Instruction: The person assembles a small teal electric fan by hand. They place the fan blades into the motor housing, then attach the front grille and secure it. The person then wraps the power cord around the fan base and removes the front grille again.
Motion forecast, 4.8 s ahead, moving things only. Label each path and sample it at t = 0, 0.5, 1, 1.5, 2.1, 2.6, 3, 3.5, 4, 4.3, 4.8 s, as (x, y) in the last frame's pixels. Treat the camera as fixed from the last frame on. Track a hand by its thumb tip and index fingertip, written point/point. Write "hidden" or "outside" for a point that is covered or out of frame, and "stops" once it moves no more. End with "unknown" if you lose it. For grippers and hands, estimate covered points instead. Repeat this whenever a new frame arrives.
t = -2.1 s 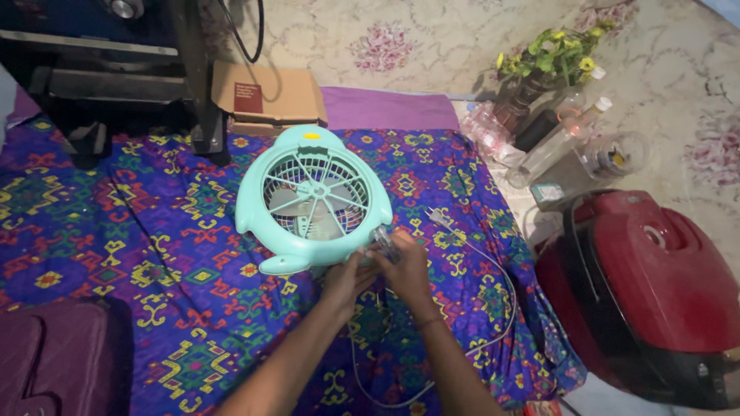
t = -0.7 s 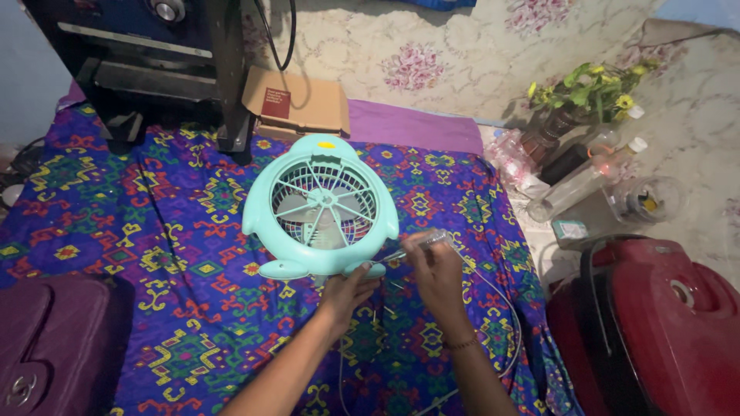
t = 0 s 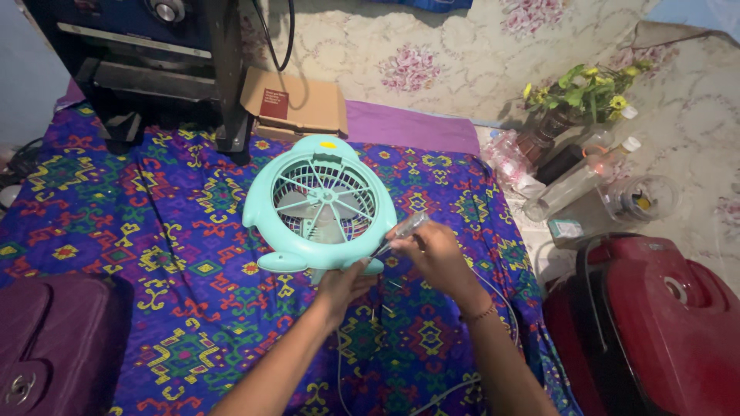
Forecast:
teal penguin-shaped fan: (321, 205) (321, 204) (322, 202) (321, 203) (321, 203) (321, 204) (318, 203) (315, 205) (318, 203) (315, 192) (315, 181)
clear-handled screwdriver: (398, 236) (393, 239) (397, 238) (393, 239) (394, 236) (390, 233) (401, 247) (397, 247) (397, 249) (394, 255) (381, 261)
left hand: (364, 262)/(368, 261) (364, 264)/(365, 262) (365, 264)/(368, 264) (362, 264)/(367, 264) (361, 266)/(367, 263) (364, 266)/(367, 267) (363, 267)/(366, 265) (335, 250)/(346, 253) (304, 235)/(314, 241) (306, 236)/(305, 240) (312, 231)/(306, 233)
right hand: (391, 244)/(391, 237) (374, 238)/(388, 242) (385, 245)/(390, 241) (381, 254)/(381, 246) (375, 246)/(386, 242) (383, 244)/(382, 240) (378, 241)/(389, 249) (391, 247)/(389, 243) (392, 250)/(402, 242) (391, 255)/(403, 247) (387, 267)/(393, 261)

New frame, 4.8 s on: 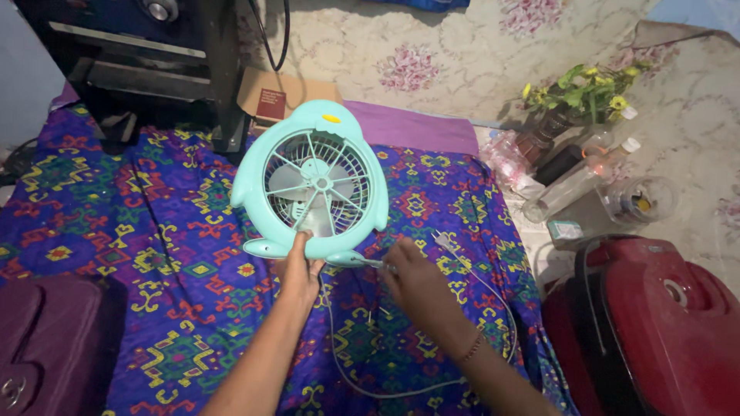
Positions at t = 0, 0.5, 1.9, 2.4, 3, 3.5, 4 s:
clear-handled screwdriver: (377, 265) (373, 270) (369, 281) (371, 286) (367, 283) (359, 274) (364, 277)
right hand: (384, 270)/(390, 264) (379, 275)/(386, 273) (376, 292)/(385, 295) (375, 285)/(380, 287) (376, 294)/(368, 291) (371, 291)/(373, 286) (370, 284)/(376, 288)

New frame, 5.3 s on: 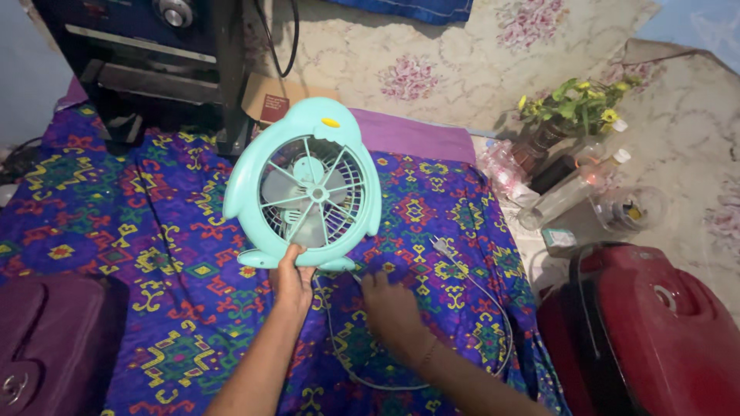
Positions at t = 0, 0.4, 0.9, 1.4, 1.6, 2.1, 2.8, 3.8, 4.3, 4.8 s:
teal penguin-shaped fan: (305, 188) (315, 195) (288, 184) (294, 190) (298, 192) (308, 191) (317, 189) (316, 185) (311, 183) (309, 185)
clear-handled screwdriver: (358, 280) (356, 293) (354, 286) (383, 207) (382, 202) (391, 203) (395, 184) (399, 190) (337, 286) (422, 278)
left hand: (301, 249)/(294, 244) (304, 254)/(293, 245) (290, 245)/(291, 241) (288, 250)/(289, 246) (289, 251)/(289, 247) (209, 267)/(206, 266) (269, 193)/(246, 174) (272, 189)/(243, 177) (267, 190)/(238, 178) (266, 192)/(236, 181)
right hand: (374, 299)/(374, 287) (360, 295)/(362, 303) (354, 296)/(350, 305) (351, 212)/(359, 202) (352, 213)/(365, 207) (361, 212)/(375, 207) (368, 196)/(382, 189) (396, 200)/(399, 192) (343, 296)/(336, 279) (409, 291)/(416, 287)

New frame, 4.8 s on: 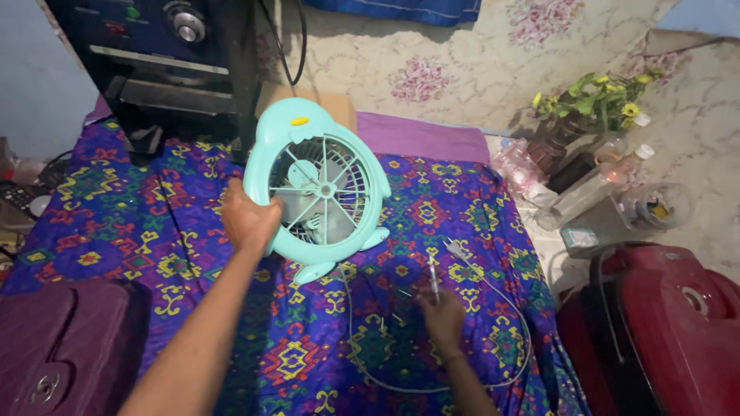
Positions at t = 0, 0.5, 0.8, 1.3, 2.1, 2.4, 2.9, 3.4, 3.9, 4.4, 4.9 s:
clear-handled screwdriver: (434, 280) (420, 285) (426, 279) (379, 252) (325, 259) (325, 264) (327, 265) (322, 267) (359, 254) (367, 272) (355, 276)
small metal screw: (405, 292) (405, 294) (404, 285) (351, 255) hidden hidden hidden hidden hidden hidden hidden
right hand: (421, 293)/(428, 289) (409, 300)/(416, 294) (412, 288)/(417, 287) (357, 257)/(363, 258) (316, 270)/(326, 270) (314, 273)/(325, 275) (321, 275)/(326, 267) (309, 278)/(327, 252) (360, 264)/(362, 246) (375, 277)/(375, 263) (369, 281)/(368, 270)

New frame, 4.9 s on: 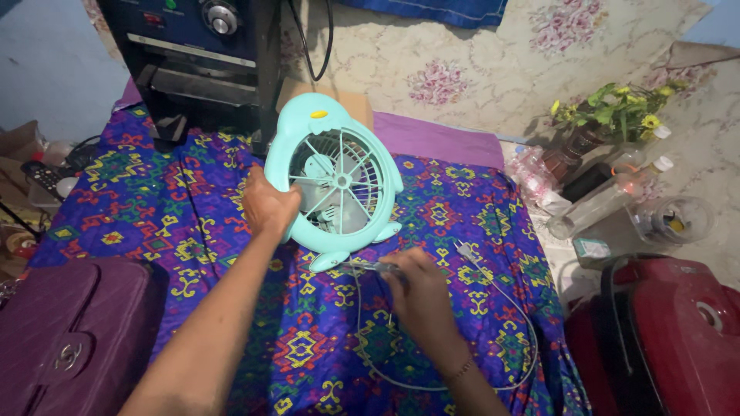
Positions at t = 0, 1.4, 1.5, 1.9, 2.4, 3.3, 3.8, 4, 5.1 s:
clear-handled screwdriver: (372, 267) (359, 267) (355, 269) (365, 272) (351, 270) (364, 302) hidden hidden (379, 274)
left hand: (292, 187)/(265, 177) (294, 185)/(270, 178) (295, 186)/(270, 178) (295, 186)/(269, 178) (295, 186)/(269, 176) (299, 185)/(276, 176) stops
right hand: (386, 273)/(386, 261) (374, 276)/(373, 268) (368, 280)/(371, 272) (374, 282)/(378, 271) (364, 286)/(363, 283) (370, 283)/(378, 281) (333, 263)/(345, 262) (338, 267)/(342, 265) (381, 274)/(385, 269)

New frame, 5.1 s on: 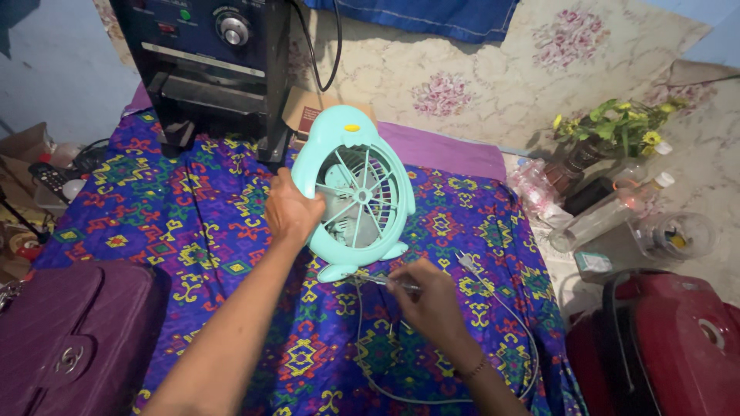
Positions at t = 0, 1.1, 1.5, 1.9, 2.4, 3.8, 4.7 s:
clear-handled screwdriver: (387, 282) (367, 282) (372, 284) (372, 290) (368, 291) (359, 294) (358, 298)
right hand: (390, 282)/(394, 277) (380, 295)/(385, 287) (378, 291)/(387, 288) (378, 294)/(389, 299) (379, 304)/(384, 296) (365, 295)/(377, 299) (366, 309)/(372, 305)

